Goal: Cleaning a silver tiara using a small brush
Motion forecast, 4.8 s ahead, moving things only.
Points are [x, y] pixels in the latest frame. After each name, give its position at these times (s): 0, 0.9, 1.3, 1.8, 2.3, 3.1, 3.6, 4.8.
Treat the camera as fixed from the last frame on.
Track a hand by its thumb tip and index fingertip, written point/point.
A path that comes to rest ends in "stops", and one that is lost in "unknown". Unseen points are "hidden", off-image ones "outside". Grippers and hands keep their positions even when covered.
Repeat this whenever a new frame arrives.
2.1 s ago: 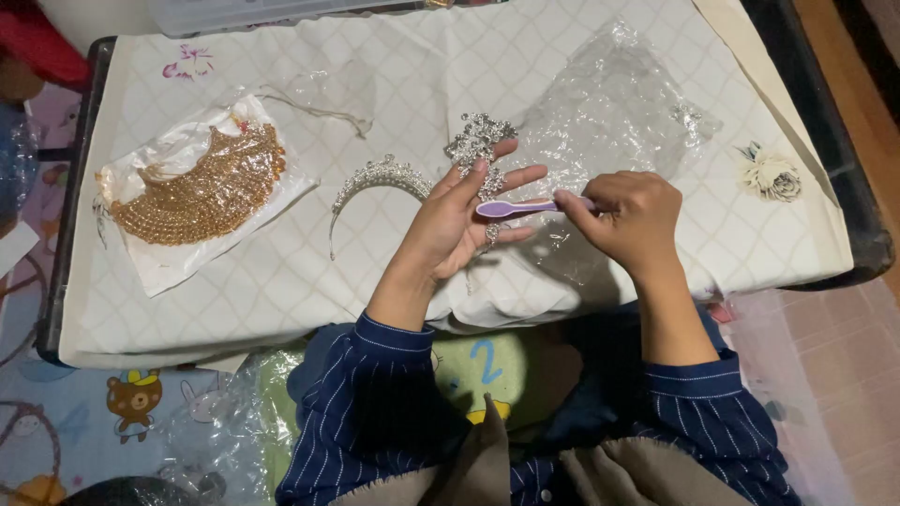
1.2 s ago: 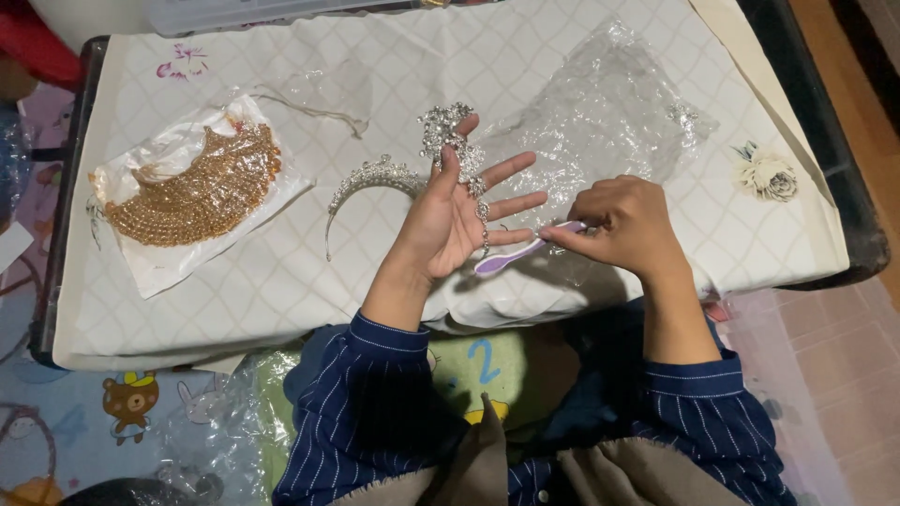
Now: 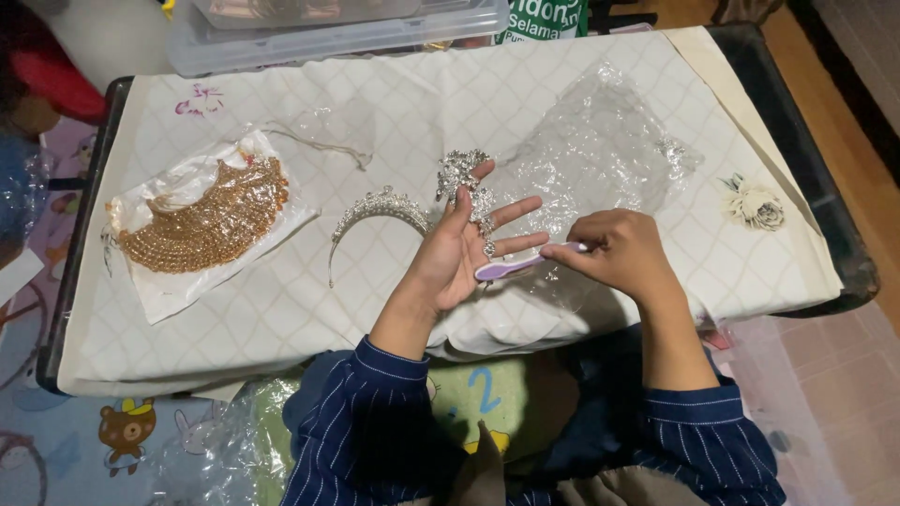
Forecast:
silver rhinestone jewelry piece: [467, 184] [466, 181] [463, 181] [453, 177] [428, 170] [424, 169] [445, 179] [469, 183]
purple and white toothbrush: [532, 260] [535, 245] [531, 254] [531, 256] [582, 216] [532, 233] [507, 251] [533, 268]
left hand: [458, 185]/[487, 165] [455, 182]/[485, 162] [455, 183]/[483, 163] [441, 181]/[471, 161] [418, 174]/[447, 149] [405, 171]/[437, 148] [431, 181]/[465, 163] [457, 184]/[491, 167]
right hand: [546, 249]/[579, 256] [554, 238]/[581, 251] [550, 247]/[580, 256] [547, 246]/[578, 251] [598, 210]/[611, 239] [555, 229]/[566, 251] [530, 245]/[550, 260] [554, 260]/[577, 265]

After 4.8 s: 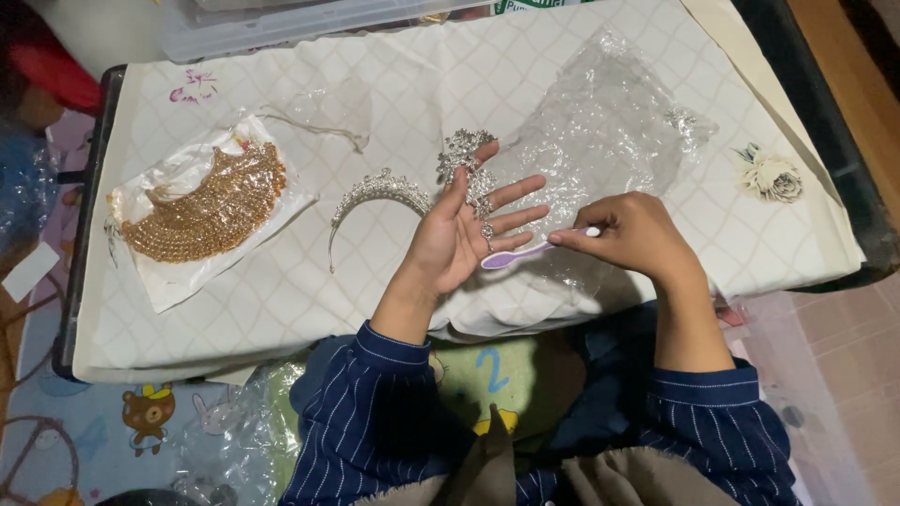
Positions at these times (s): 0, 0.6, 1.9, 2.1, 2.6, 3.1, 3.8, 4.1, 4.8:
purple and white toothbrush: [539, 249] [535, 244] [535, 221] [538, 241] [533, 224] [539, 245] [536, 250] [533, 230] [532, 218]
right hand: [560, 240]/[584, 245] [557, 235]/[580, 239] [559, 217]/[581, 229] [558, 233]/[583, 238] [554, 221]/[576, 232] [559, 240]/[580, 246] [558, 241]/[582, 245] [556, 225]/[577, 235] [556, 215]/[578, 226]

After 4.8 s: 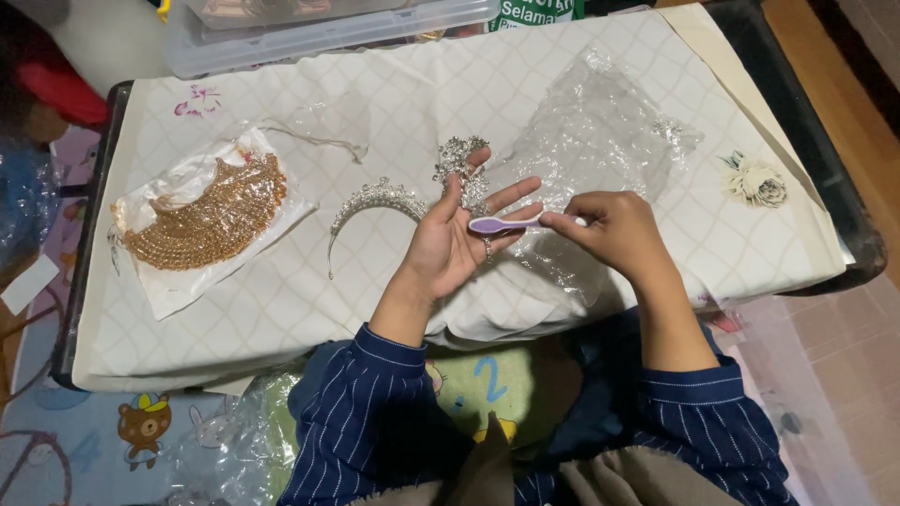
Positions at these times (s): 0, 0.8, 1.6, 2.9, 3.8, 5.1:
purple and white toothbrush: [527, 224] [528, 234] [525, 247] [532, 230] [540, 218] [540, 216]
left hand: [446, 170]/[480, 150] [448, 170]/[484, 151] [446, 168]/[483, 150] [450, 168]/[488, 152] [452, 170]/[490, 157] [459, 171]/[497, 159]

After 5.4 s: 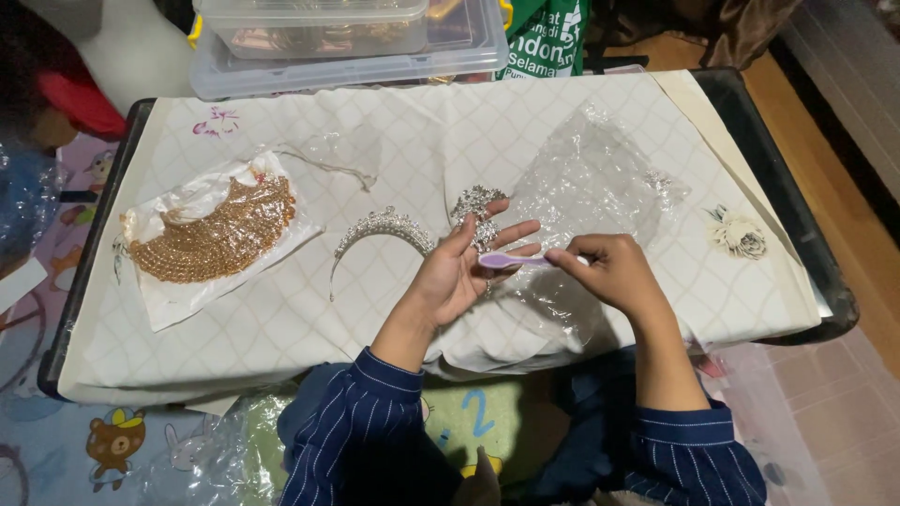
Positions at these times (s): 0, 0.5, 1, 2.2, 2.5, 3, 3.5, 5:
purple and white toothbrush: [533, 260] [534, 256] [526, 263] [527, 282] [526, 268] [534, 241] [527, 252] [546, 239]
left hand: [464, 210]/[502, 202] [469, 212]/[503, 205] [466, 211]/[504, 203] [456, 209]/[498, 200] [464, 213]/[499, 198] [465, 215]/[496, 204] [463, 215]/[496, 206] [470, 220]/[497, 220]
right hand: [553, 257]/[568, 271] [556, 257]/[571, 273] [548, 262]/[565, 276] [545, 277]/[568, 283] [546, 264]/[566, 276] [555, 243]/[570, 262] [549, 250]/[570, 267] [568, 236]/[587, 257]

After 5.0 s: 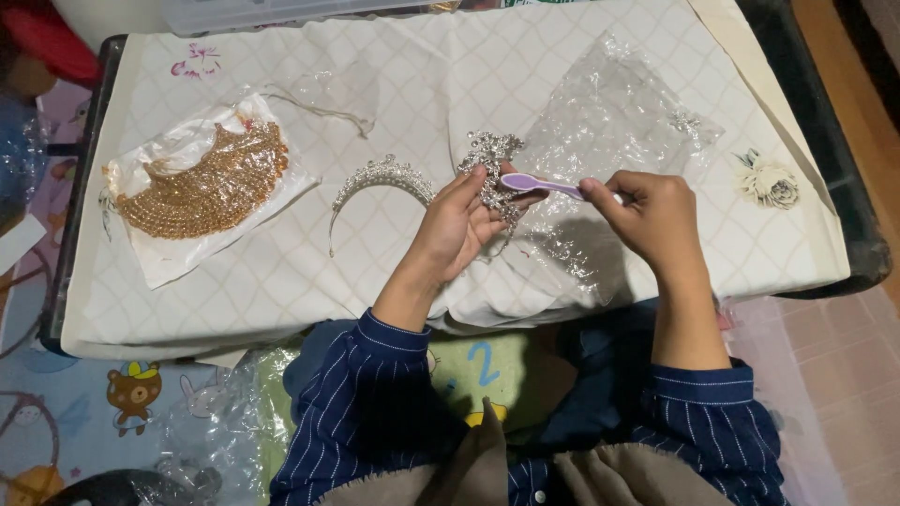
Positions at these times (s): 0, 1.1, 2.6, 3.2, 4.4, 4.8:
purple and white toothbrush: [560, 188] [544, 199] [544, 192] [548, 204] [542, 223] [541, 214]
left hand: [476, 168]/[506, 168] [482, 165]/[513, 169] [455, 148]/[494, 167] [445, 151]/[487, 168] [437, 150]/[512, 161] [443, 149]/[502, 164]
right hand: [584, 185]/[604, 208] [571, 197]/[591, 216] [569, 190]/[587, 215] [570, 203]/[586, 224] [566, 220]/[589, 237] [564, 211]/[584, 227]

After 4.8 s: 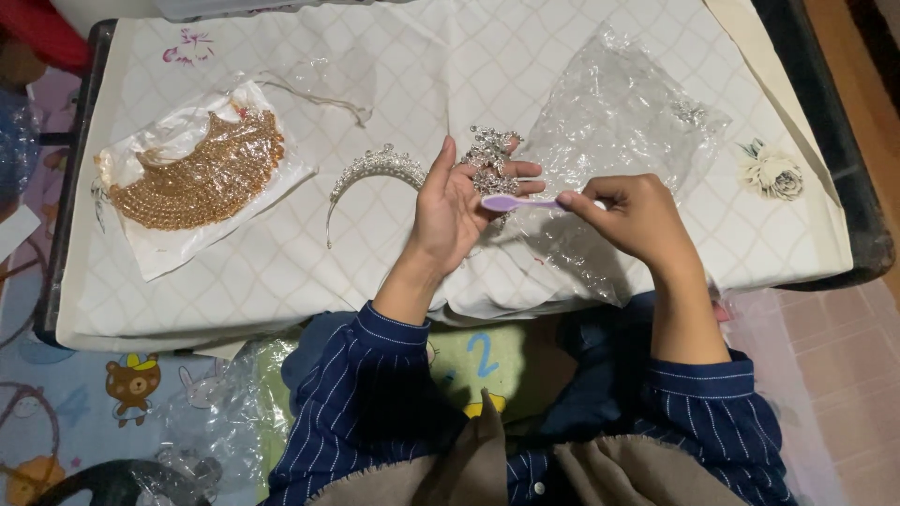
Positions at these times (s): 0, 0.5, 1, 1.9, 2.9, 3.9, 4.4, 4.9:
purple and white toothbrush: [541, 204] [550, 187] [540, 214] [532, 203] [536, 194] [556, 179] [530, 203] [532, 195]
right hand: [565, 201]/[585, 216] [572, 189]/[590, 211] [561, 213]/[583, 226] [558, 199]/[580, 219] [565, 192]/[588, 209] [585, 179]/[600, 201] [554, 200]/[576, 214] [560, 192]/[584, 210]

